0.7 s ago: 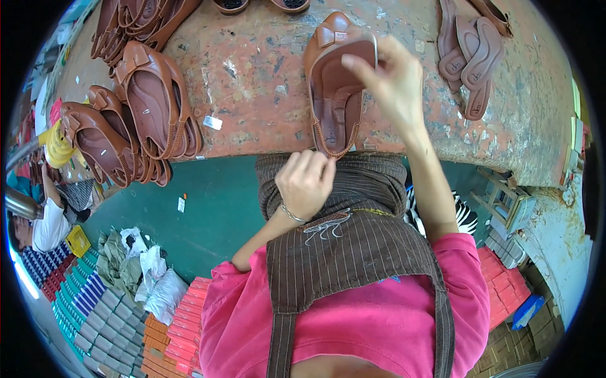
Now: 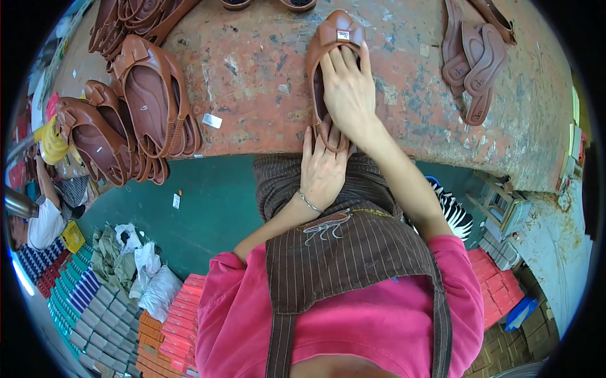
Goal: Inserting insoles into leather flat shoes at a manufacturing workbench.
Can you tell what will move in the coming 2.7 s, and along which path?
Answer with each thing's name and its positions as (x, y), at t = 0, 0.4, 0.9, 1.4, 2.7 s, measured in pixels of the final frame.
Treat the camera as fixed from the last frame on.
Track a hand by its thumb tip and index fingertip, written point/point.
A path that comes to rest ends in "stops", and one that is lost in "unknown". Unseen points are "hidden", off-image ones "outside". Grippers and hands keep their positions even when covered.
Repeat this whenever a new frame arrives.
brown leather flat shoe with bow: (336, 80) (337, 83) (339, 79) (325, 83) (85, 140)
mauve-brown insole: (324, 99) (325, 100) (324, 96) (324, 92) (88, 147)
mauve-brown insole: (486, 60) (486, 60) (486, 60) (485, 54) (513, 57)
left hand: (345, 153)/(342, 127) (344, 153)/(346, 128) (346, 153)/(346, 127) (308, 107)/(298, 108) outside
right hand: (328, 80)/(325, 52) (334, 76)/(336, 48) (328, 73)/(334, 54) (471, 57)/(489, 65) (521, 81)/(524, 58)

